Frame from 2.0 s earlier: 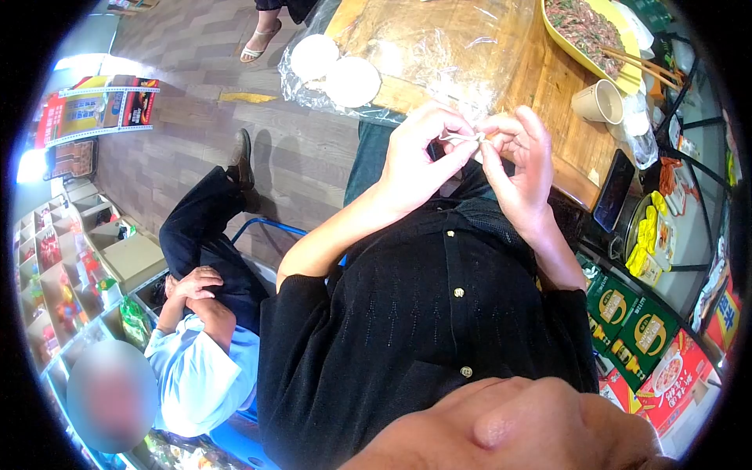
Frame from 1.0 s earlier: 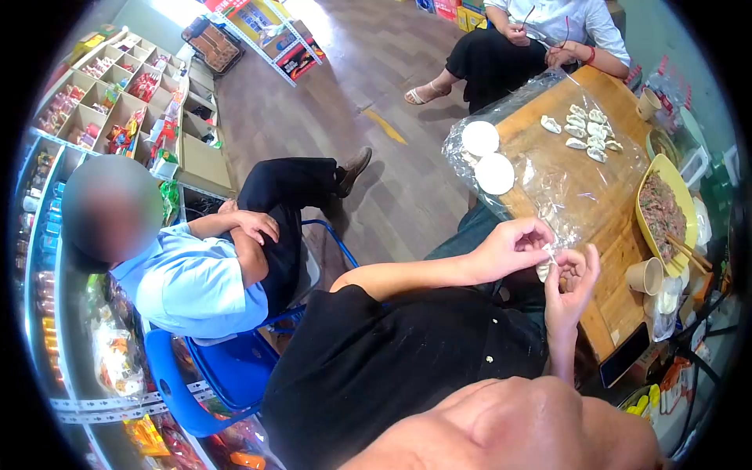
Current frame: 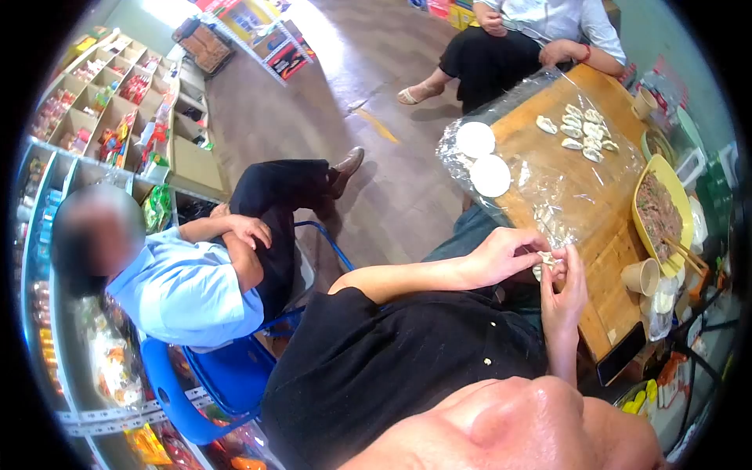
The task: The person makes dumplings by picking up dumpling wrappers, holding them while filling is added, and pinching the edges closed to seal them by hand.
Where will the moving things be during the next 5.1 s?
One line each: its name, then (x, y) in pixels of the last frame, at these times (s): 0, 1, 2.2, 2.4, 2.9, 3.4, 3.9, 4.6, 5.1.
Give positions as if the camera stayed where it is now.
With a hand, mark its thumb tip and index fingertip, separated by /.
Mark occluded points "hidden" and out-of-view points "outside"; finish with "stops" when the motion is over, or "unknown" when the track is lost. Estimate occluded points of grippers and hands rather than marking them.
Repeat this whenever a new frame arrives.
pleated dumpling: (545, 263) (555, 245) (558, 257) (557, 256) (558, 258) (558, 261) (556, 257) (553, 142) (549, 140)
left hand: (539, 259)/(545, 251) (549, 242)/(561, 243) (554, 261)/(573, 243) (548, 264)/(566, 232) (545, 258)/(557, 246) (547, 260)/(562, 250) (554, 270)/(573, 252) (555, 149)/(560, 140) (554, 117)/(554, 109)
right hand: (546, 266)/(566, 243) (559, 249)/(572, 221) (585, 246)/(568, 231) (581, 247)/(562, 228) (581, 249)/(561, 234) (581, 251)/(563, 236) (589, 247)/(568, 230) (588, 255)/(575, 235) (585, 260)/(575, 241)

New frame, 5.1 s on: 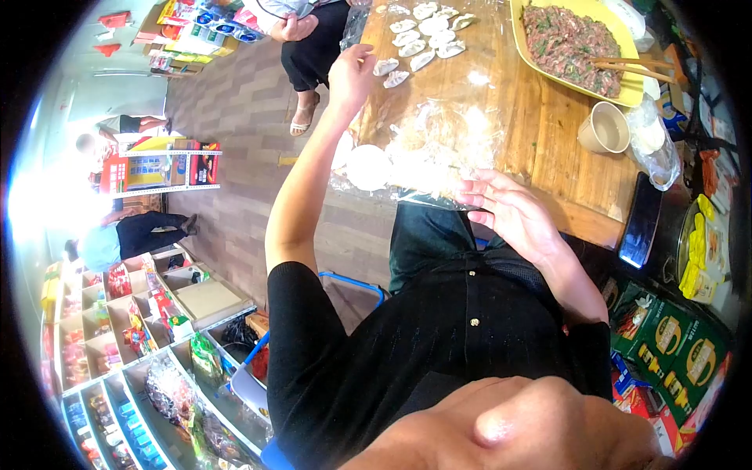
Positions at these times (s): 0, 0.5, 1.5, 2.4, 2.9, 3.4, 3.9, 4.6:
round dumpling wrapper: (369, 167) (369, 167) (369, 167) (377, 177) (465, 224) (473, 246) (512, 222) (529, 199)
left hand: (373, 59)/(369, 51) (373, 63)/(365, 49) (365, 185)/(343, 178) (362, 186)/(364, 186) (426, 234)/(429, 227) (452, 245)/(482, 224) (509, 212)/(540, 203) (532, 177)/(555, 181)
right hand: (497, 189)/(474, 174) (503, 202)/(484, 188) (461, 298)/(446, 288) (457, 244)/(444, 226) (468, 218)/(456, 207) (468, 238)/(468, 226) (654, 91)/(660, 85) (637, 54)/(625, 51)

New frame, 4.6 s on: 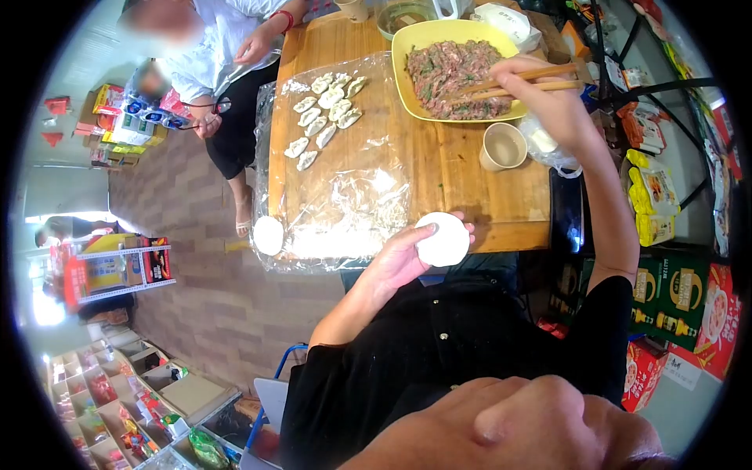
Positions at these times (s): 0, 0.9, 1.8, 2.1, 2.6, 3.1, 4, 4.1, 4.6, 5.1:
round dumpling wrapper: (442, 240) (434, 242) (435, 275) (432, 276) (430, 274) (432, 274) (390, 300) (376, 302) (332, 284) (339, 285)
pair of wooden chopsticks: (517, 85) (480, 94) (478, 138) stops
clear plastic bag of wrappers: (546, 143) (546, 143) (546, 143) (546, 143) (546, 143) (546, 133) (360, 69) (315, 66) (301, 51) (296, 57)
left hand: (435, 224)/(461, 217) (429, 230)/(453, 221) (429, 266)/(453, 253) (426, 266)/(452, 254) (425, 266)/(446, 252) (428, 265)/(447, 250) (378, 293)/(407, 277) (365, 295)/(393, 278) (318, 279)/(344, 262) (326, 278)/(354, 262)
right hand: (505, 75)/(496, 75) (477, 91)/(471, 88) (582, 122)/(582, 98) (561, 153)/(577, 112) (554, 128)/(555, 98) (557, 114)/(551, 110) outside/(342, 2) (297, 7)/(304, 16) (286, 23)/(293, 25) (277, 31)/(285, 18)

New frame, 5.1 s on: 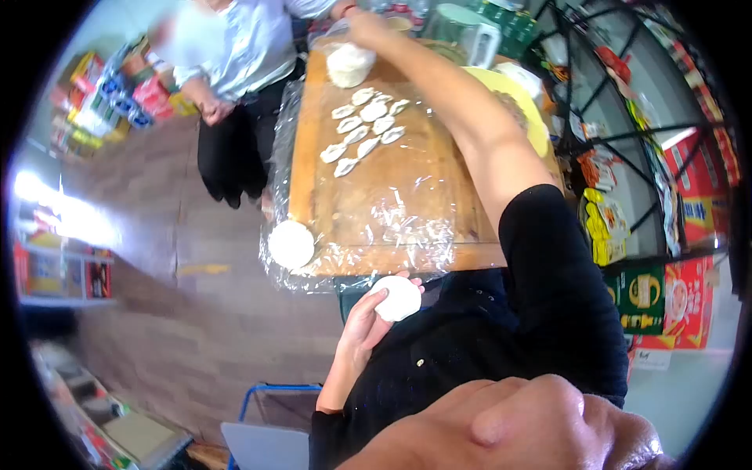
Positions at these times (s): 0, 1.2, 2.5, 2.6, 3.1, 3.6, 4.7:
round dumpling wrapper: (395, 298) (509, 300) (461, 292) (464, 293) (460, 299) (468, 296) (470, 295)
pair of wooden chopsticks: (538, 166) (538, 166) hidden hidden (548, 140) (544, 142) (559, 147)
clear plastic bag of wrappers: (348, 61) (371, 59) stops
left hand: (386, 290)/(405, 275) (512, 290)/(513, 280) (440, 278)/(465, 264) (444, 281)/(466, 265) (445, 289)/(464, 270) (461, 289)/(475, 272) (461, 289)/(472, 274)
right hand: (340, 30)/(349, 21) (592, 240)/(587, 226) (539, 195)/(539, 182) (537, 177)/(540, 154) (535, 135)/(525, 130) (538, 133)/(528, 119) (549, 138)/(540, 130)

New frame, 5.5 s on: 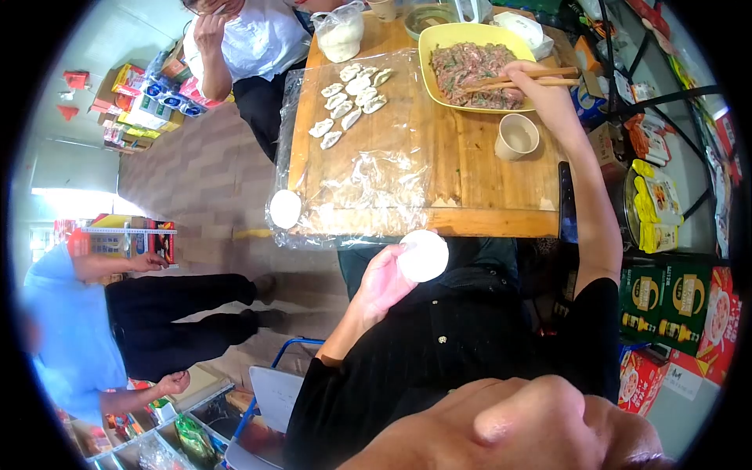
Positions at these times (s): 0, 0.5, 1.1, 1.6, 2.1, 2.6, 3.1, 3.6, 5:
round dumpling wrapper: (422, 256) (426, 250) (421, 235) (431, 210) (421, 223) (423, 225) (427, 231) (432, 229) (432, 237)
pair of wooden chopsticks: (523, 80) (504, 76) (525, 83) (514, 184) (512, 183) (496, 81) (501, 84) (492, 87) (504, 87)
left hand: (405, 246)/(429, 234) (407, 241)/(431, 229) (398, 226)/(425, 215) (372, 181)/(437, 177) (361, 198)/(428, 188) (387, 204)/(436, 200) (400, 220)/(430, 213) (407, 217)/(439, 211) (407, 226)/(440, 215)
right hand: (512, 73)/(503, 71) (492, 68)/(484, 64) (521, 73)/(510, 73) (537, 166)/(514, 163) (536, 156)/(518, 152) (487, 75)/(482, 67) (489, 82)/(486, 78) (481, 84)/(476, 80) (496, 80)/(488, 78)

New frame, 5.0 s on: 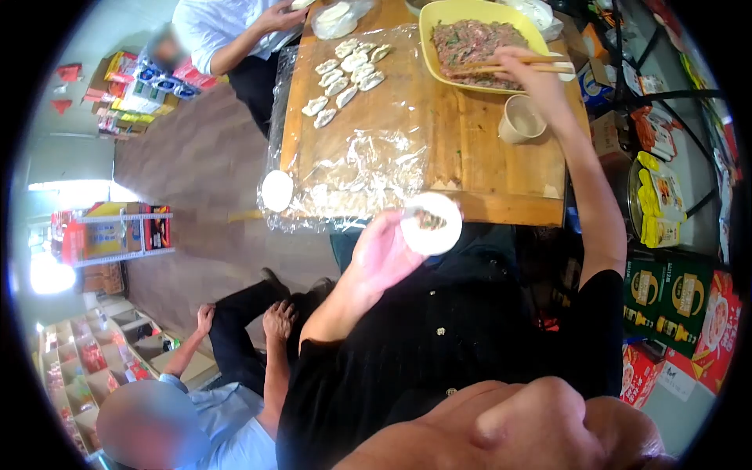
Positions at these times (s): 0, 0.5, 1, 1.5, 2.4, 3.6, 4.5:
round dumpling wrapper: (430, 223) (426, 200) (424, 212) (420, 208) (412, 200) (420, 198) (425, 211)
pair of wooden chopsticks: (511, 66) (512, 191) (510, 210) (513, 185) (482, 163) (504, 57) (509, 62)
left hand: (403, 211)/(440, 199) (377, 178)/(431, 172) (373, 194)/(425, 186) unknown
right hand: (503, 59)/(494, 56) (539, 196)/(516, 173) (535, 223)/(521, 205) (553, 192)/(540, 139) (517, 175)/(495, 156) (490, 50)/(484, 50) (499, 54)/(491, 49)

